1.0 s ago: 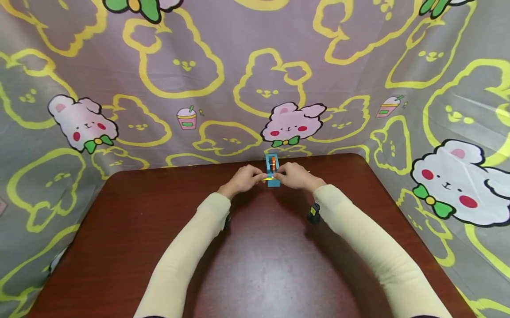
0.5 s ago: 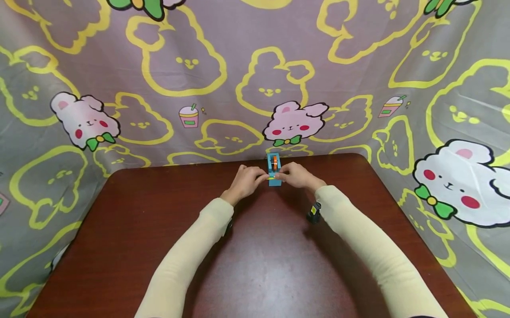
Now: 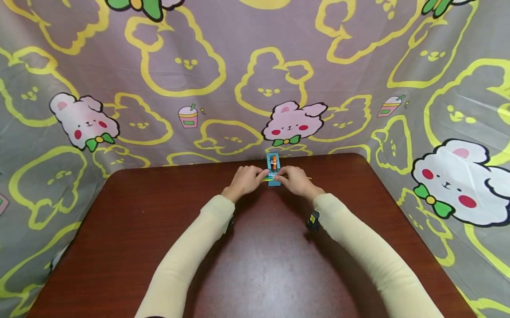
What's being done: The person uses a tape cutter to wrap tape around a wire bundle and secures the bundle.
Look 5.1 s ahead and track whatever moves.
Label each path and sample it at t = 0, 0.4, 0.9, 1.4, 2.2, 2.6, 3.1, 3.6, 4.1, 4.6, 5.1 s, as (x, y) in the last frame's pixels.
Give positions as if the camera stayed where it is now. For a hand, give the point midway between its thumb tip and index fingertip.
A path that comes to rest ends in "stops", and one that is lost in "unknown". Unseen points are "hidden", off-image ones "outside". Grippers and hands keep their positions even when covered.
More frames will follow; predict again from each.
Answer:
green, blue and yellow wire bundle: (272, 178) (272, 180) (273, 181) (273, 182) (274, 188) (272, 187) (272, 186) (271, 184) (273, 186) (270, 187) (269, 190)
left hand: (263, 178) (269, 176) (272, 175) (272, 175) (272, 176) (271, 175) (267, 178) (262, 190) (264, 189) (264, 191) (262, 193)
right hand: (274, 178) (275, 180) (275, 180) (276, 181) (276, 186) (275, 186) (275, 186) (275, 186) (276, 186) (271, 190) (275, 201)

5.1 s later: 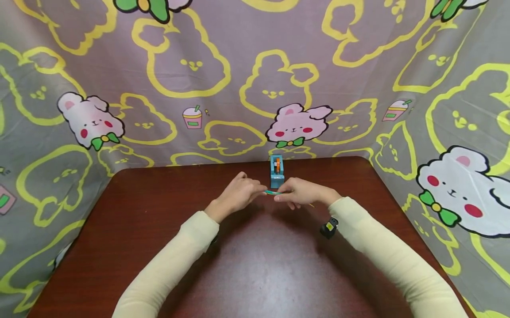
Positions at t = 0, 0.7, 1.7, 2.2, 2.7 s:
left hand: (265, 195) (258, 190) (247, 189) (244, 191) (242, 196)
right hand: (278, 204) (286, 185) (291, 183) (291, 187) (288, 191)

